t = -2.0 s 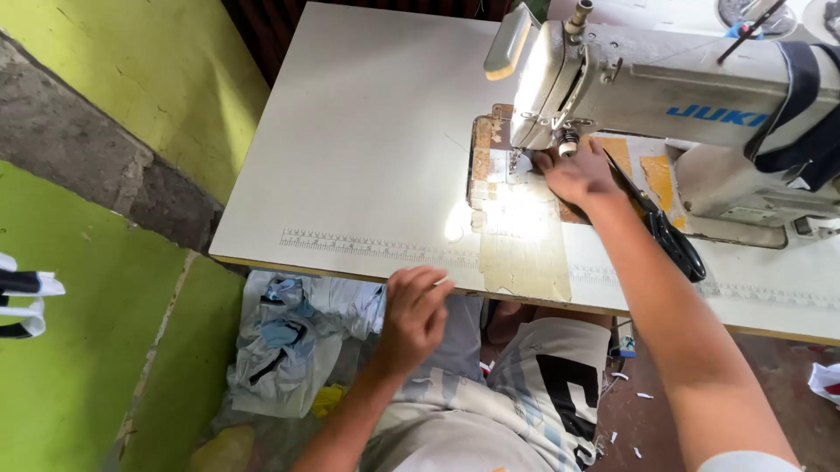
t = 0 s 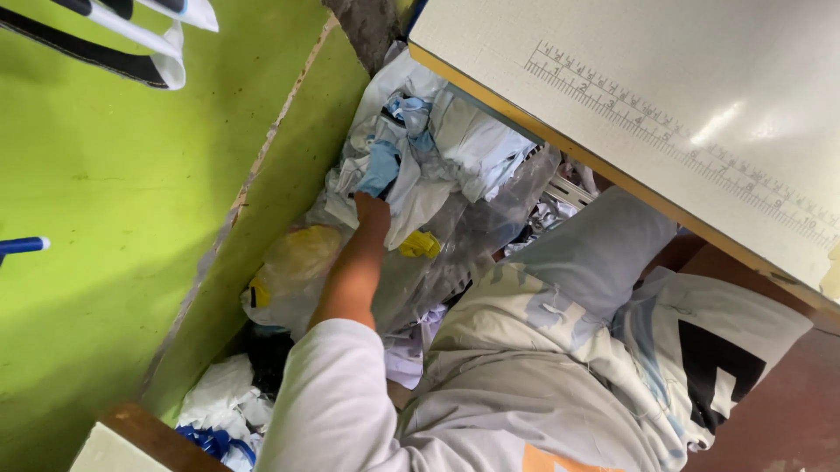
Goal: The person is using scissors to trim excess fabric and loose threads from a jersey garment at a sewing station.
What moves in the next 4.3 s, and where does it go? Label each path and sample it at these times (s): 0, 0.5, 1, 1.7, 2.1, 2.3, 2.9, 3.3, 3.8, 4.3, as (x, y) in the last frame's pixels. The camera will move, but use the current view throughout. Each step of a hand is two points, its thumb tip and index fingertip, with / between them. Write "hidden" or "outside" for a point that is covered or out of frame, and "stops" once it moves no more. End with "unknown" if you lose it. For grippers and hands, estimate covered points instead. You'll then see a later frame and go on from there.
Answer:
light blue jersey with black trim: (381, 164) (360, 194) outside outside outside outside outside (644, 451) hidden hidden
left hand: (380, 214)/(375, 221) (322, 117)/(338, 135) outside/(462, 437) (459, 276)/(452, 277) (490, 301)/(482, 254) (418, 393)/(452, 317) (438, 309)/(427, 263) (349, 194)/(364, 188) unknown

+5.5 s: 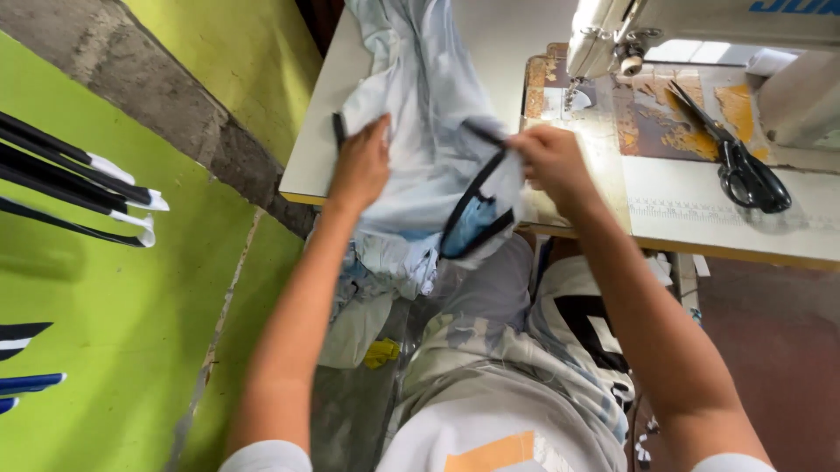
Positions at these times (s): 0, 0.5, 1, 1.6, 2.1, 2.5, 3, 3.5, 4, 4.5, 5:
light blue jersey with black trim: (423, 138) (439, 138) (454, 138) (448, 118) (448, 122) (444, 127) (445, 129) (445, 123) (439, 129) stops
black-handled tailor scissors: (728, 147) (728, 147) (728, 147) (728, 147) (728, 147) (728, 147) (728, 147) (733, 148) (727, 178) (631, 300) (632, 291)
left hand: (383, 144)/(391, 117) (407, 113)/(407, 94) (455, 75)/(454, 56) (565, 177)/(560, 171) (529, 191)/(532, 165) (532, 207)/(531, 204) (584, 216)/(581, 214) (559, 222)/(605, 210) (577, 217)/(591, 198) stops
right hand: (506, 147)/(507, 156) (549, 212)/(531, 193) (599, 218)/(593, 222) (613, 191)/(614, 209) (578, 202)/(587, 213) (593, 208)/(605, 218) (601, 211)/(626, 224) (780, 186)/(778, 171) (719, 188)/(732, 160) (650, 341)/(630, 290) (638, 318)/(628, 270)

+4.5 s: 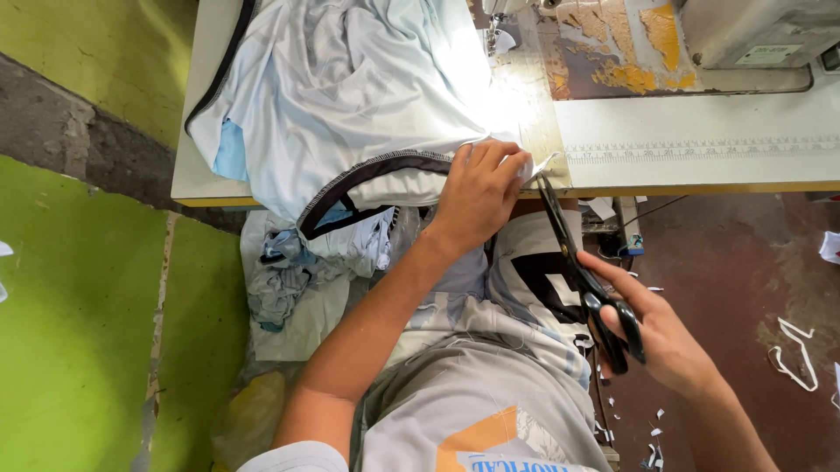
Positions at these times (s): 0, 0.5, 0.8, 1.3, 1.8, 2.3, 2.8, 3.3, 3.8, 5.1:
light blue jersey with black trim: (344, 102) (345, 103) (348, 100) (353, 94) (363, 95) (367, 116) (380, 126) (375, 124) (373, 126) (374, 98)
black-handled tailor scissors: (580, 273) (581, 262) (583, 262) (690, 86) (699, 89) stops
left hand: (514, 179)/(525, 162) (516, 179)/(526, 160) (515, 181)/(526, 162) (608, 276)/(636, 267) (442, 178)/(443, 174) (482, 205)/(483, 193) (503, 238)/(509, 202) (469, 180)/(506, 160) (470, 148)/(478, 147) (462, 104)/(452, 103)
right hand: (603, 311)/(578, 253) (589, 286)/(574, 232) (597, 294)/(587, 240) (694, 131)/(719, 91) (521, 179)/(543, 158) (509, 205)/(510, 199) (509, 218)/(507, 217) (511, 223)/(518, 226) (529, 228)/(532, 230) (555, 183)/(555, 190)

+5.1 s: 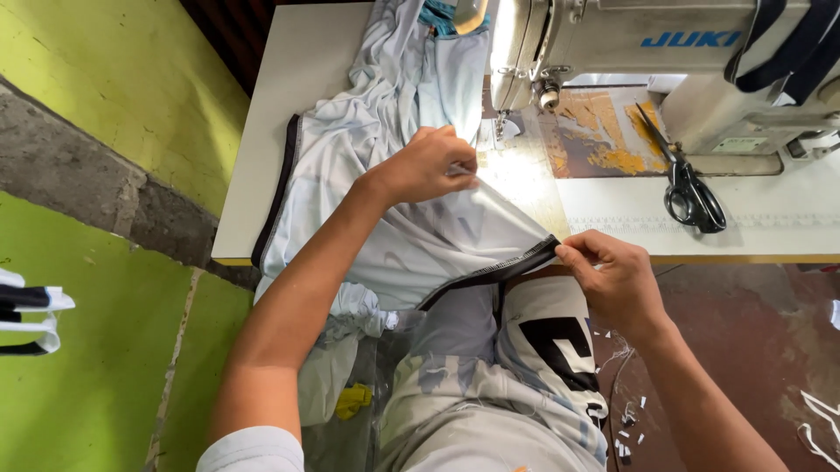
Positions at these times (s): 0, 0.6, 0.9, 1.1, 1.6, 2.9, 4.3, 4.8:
light blue jersey with black trim: (400, 177) (353, 161) (371, 155) (378, 154) (384, 153) (385, 140) (381, 140) (374, 137)
left hand: (473, 182)/(465, 181) (328, 41)/(319, 44) (479, 135)/(477, 131) (490, 147)/(490, 143) (486, 130)/(482, 128) (487, 112)/(480, 120) (484, 98)/(482, 102) (489, 82)/(487, 79)
right hand: (558, 250)/(558, 256) (405, 160)/(402, 173) (493, 215)/(499, 219) (509, 224)/(518, 228) (516, 204)/(521, 208) (511, 191)/(512, 198) (512, 175)/(514, 183) (507, 163)/(506, 170)

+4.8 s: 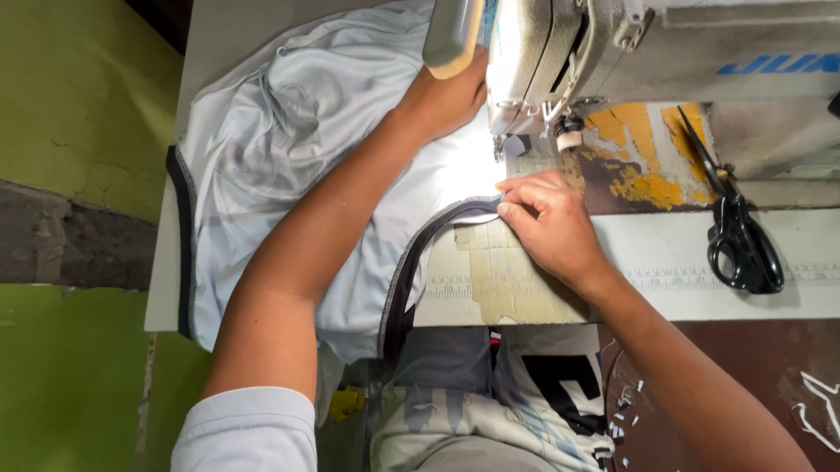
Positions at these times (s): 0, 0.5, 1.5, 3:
light blue jersey with black trim: (328, 170) (328, 178) (328, 189) (322, 165)
left hand: (480, 77)/(478, 74) (494, 212)/(497, 195) (487, 223)/(482, 226) (457, 202)/(494, 185)
right hand: (502, 204)/(502, 211) (509, 195)/(507, 199) (510, 215)/(511, 218) (530, 186)/(498, 181)

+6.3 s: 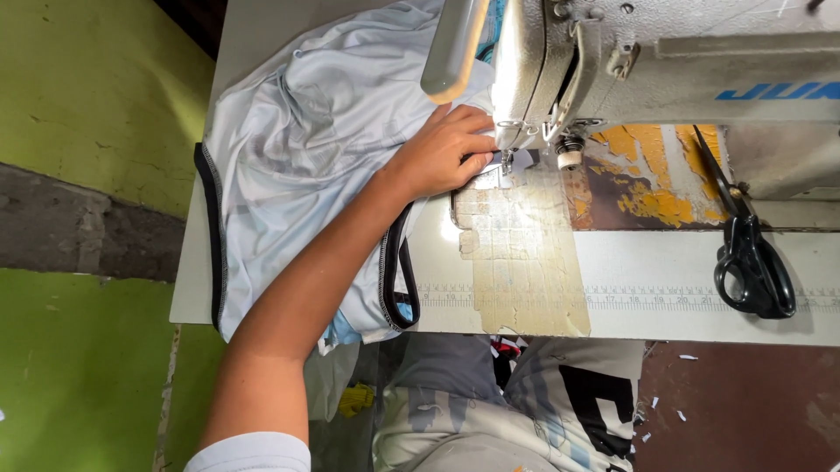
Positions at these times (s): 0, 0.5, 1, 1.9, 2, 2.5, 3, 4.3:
light blue jersey with black trim: (335, 164) (327, 159) (307, 191) (292, 233) (292, 232) (291, 236) (313, 259) (317, 253)
black-handled tailor scissors: (742, 226) (742, 226) (742, 226) (495, 303) (489, 292) (491, 291) (596, 353) (550, 330)
left hand: (489, 157)/(492, 159) (471, 137)/(490, 128) (419, 154)/(434, 115) (422, 225)/(415, 207) (422, 226)/(415, 206) (424, 234)/(421, 210) (449, 296)/(456, 270) (446, 294)/(453, 253)

